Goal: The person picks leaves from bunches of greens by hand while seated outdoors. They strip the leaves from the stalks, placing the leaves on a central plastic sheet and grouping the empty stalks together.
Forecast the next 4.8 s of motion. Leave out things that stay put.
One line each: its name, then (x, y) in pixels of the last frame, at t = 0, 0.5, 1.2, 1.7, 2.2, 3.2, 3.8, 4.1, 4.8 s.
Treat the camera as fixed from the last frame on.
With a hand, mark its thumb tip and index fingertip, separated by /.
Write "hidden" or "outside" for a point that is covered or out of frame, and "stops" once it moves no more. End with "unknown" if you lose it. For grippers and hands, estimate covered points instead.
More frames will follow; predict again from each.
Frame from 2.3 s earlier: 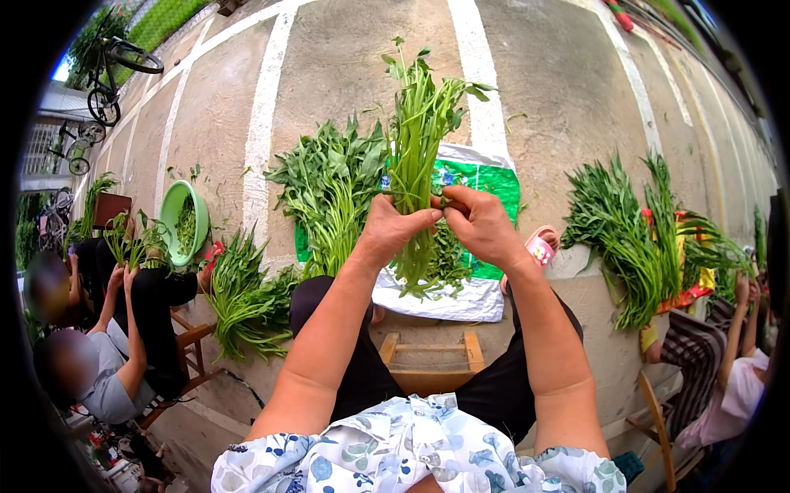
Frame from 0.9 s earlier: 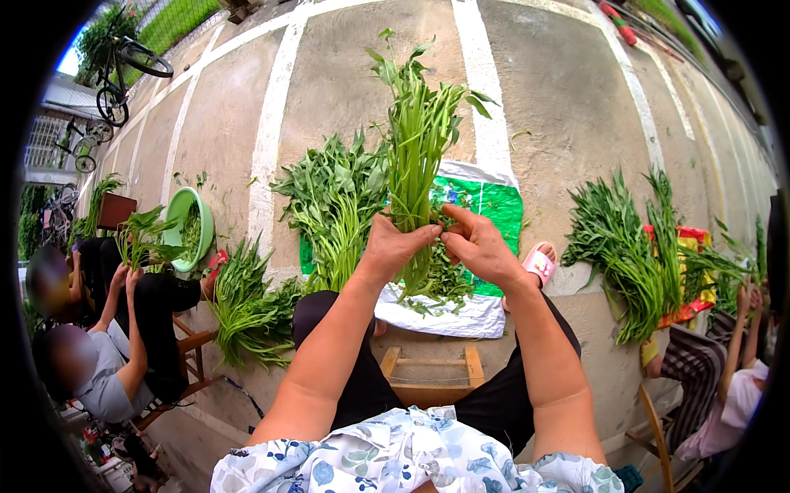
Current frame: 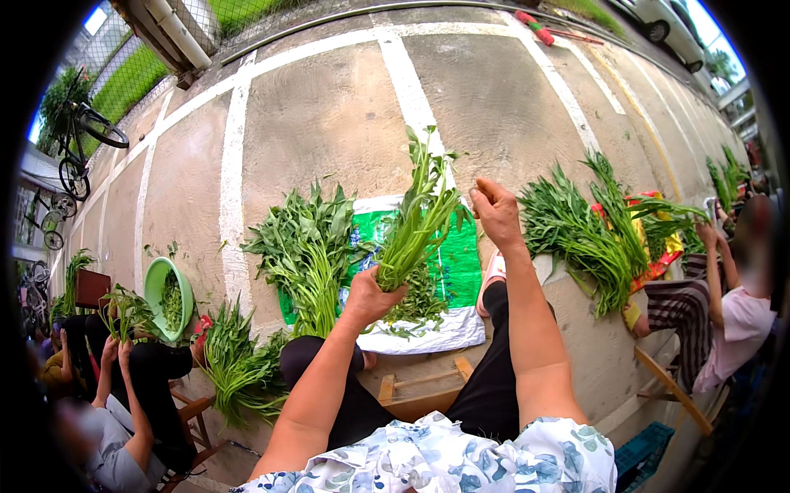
bunch of long-stemmed leafy greens: (406, 240) (375, 241) (350, 331) (339, 385) stops
left hand: (405, 288)/(400, 274) (348, 267)/(343, 254) (332, 332)/(335, 333) (323, 386)/(324, 389) (326, 390)/(325, 393) (332, 385)/(332, 389) stops
right hand: (473, 191)/(474, 179) (473, 253)/(474, 240) (445, 297)/(441, 284) (386, 353)/(380, 336) (388, 350)/(387, 332) (427, 319)/(426, 302) (336, 361)/(330, 338) (332, 360)/(334, 351) (386, 339)/(377, 338)

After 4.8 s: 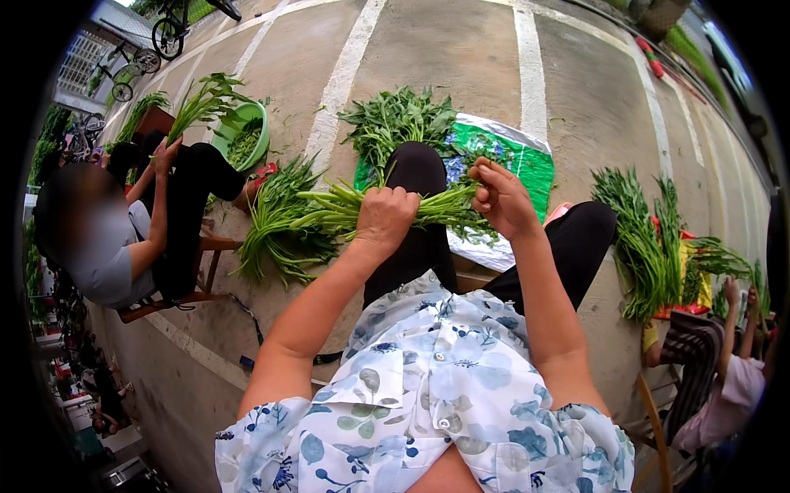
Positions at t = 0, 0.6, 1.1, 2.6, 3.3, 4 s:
bunch of long-stemmed leafy greens: (420, 208) (419, 206) (395, 174) (401, 219) (408, 215) (401, 206)
left hand: (407, 205)/(405, 208) (397, 204)/(399, 203) (361, 228)/(363, 215) (375, 256)/(373, 237) (373, 258)/(370, 237) (367, 254)/(372, 241)
right hand: (487, 165)/(479, 163) (524, 180)/(516, 176) (517, 196)/(523, 191) (434, 229)/(431, 226) (425, 209)/(433, 225) (522, 180)/(518, 192)

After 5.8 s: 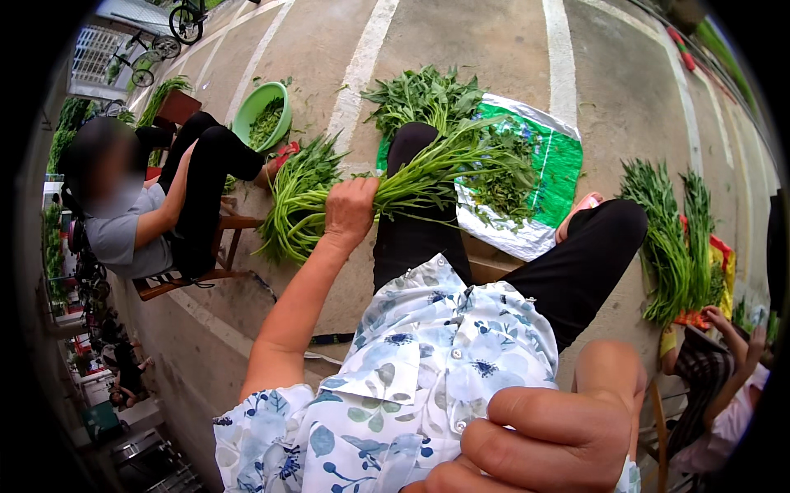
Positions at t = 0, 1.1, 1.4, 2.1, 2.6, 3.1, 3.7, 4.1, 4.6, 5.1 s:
left hand: (368, 196)/(373, 190) (377, 190)/(395, 174) (379, 193)/(395, 177) stops
right hand: (477, 468)/(464, 459) (446, 196)/(445, 191) (458, 208)/(457, 205) (460, 210)/(456, 195) (467, 205)/(463, 211) (483, 199)/(481, 204) (457, 205)/(455, 197) (454, 203)/(454, 198) (475, 198)/(473, 203) (456, 200)/(450, 191)

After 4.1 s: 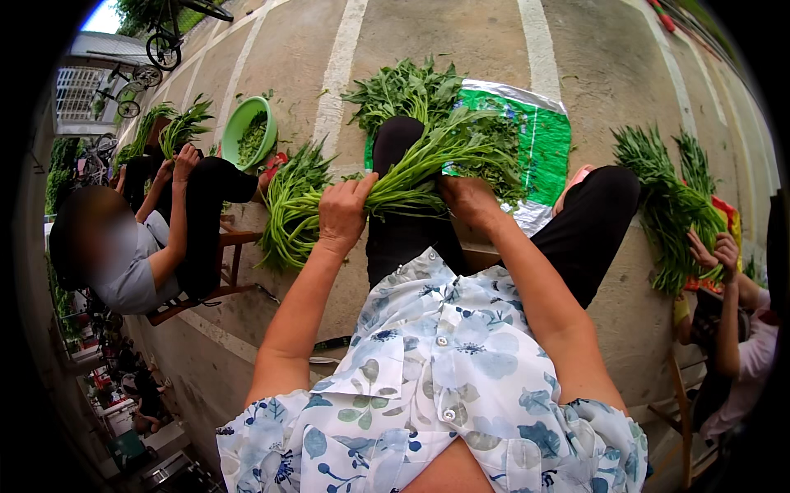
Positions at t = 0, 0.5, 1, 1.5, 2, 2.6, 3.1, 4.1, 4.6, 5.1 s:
right hand: (442, 191)/(443, 187) (464, 183)/(463, 189) (443, 188)/(438, 180) (441, 197)/(431, 181) (443, 188)/(440, 189) (441, 197)/(429, 180) (446, 197)/(430, 182) (443, 187)/(440, 195) (438, 207)/(423, 192) (439, 206)/(424, 206)

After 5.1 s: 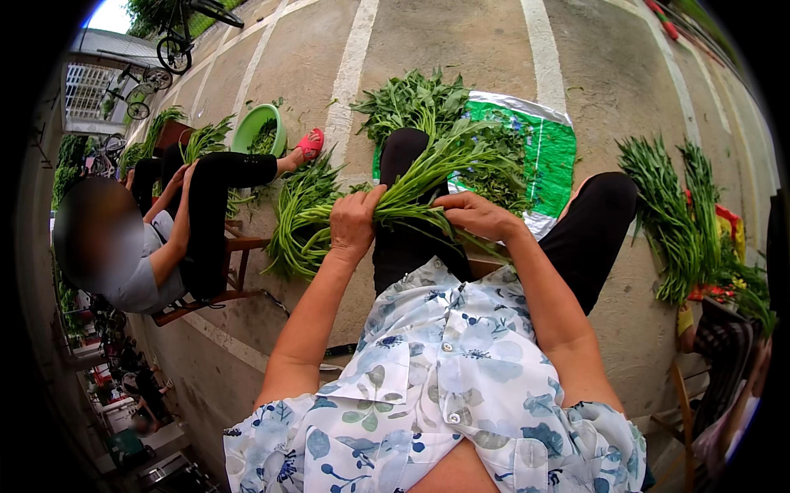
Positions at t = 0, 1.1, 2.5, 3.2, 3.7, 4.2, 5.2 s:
right hand: (445, 217)/(430, 216) (442, 209)/(431, 199) (442, 203)/(442, 199) (439, 216)/(438, 208) (434, 214)/(437, 218) (468, 193)/(467, 195) (435, 201)/(431, 191)

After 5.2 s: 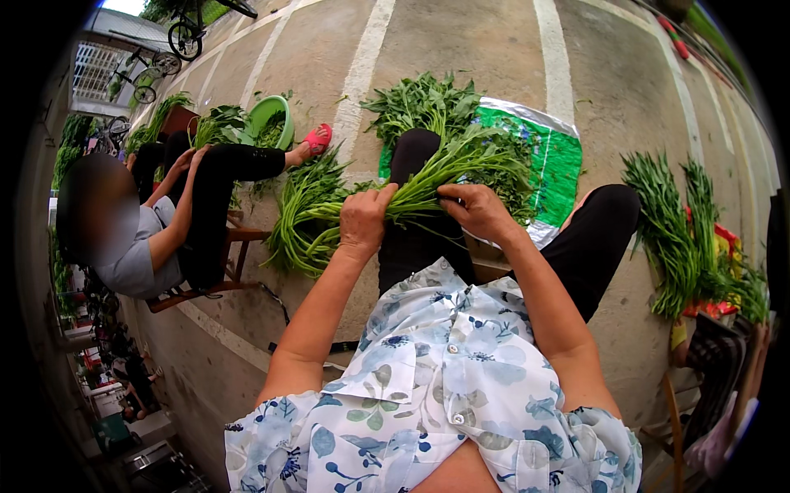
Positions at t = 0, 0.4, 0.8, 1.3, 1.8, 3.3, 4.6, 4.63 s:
bunch of long-stemmed leafy greens: (413, 192) (413, 193) (418, 190) (379, 130) (352, 101) (449, 107) (488, 116) (487, 117)
left hand: (380, 206)/(395, 183) (382, 204)/(394, 185) (387, 203)/(397, 187) (361, 180)/(380, 166) (355, 119)/(374, 108) (436, 125)/(462, 119) (467, 134)/(503, 130) (466, 133)/(502, 129)
right hand: (446, 203)/(442, 192) (442, 213)/(441, 206) (455, 189)/(463, 195) (546, 171)/(541, 179) (523, 181)/(529, 167) (492, 175)/(481, 161) (470, 151)/(466, 145) (471, 153)/(466, 150)

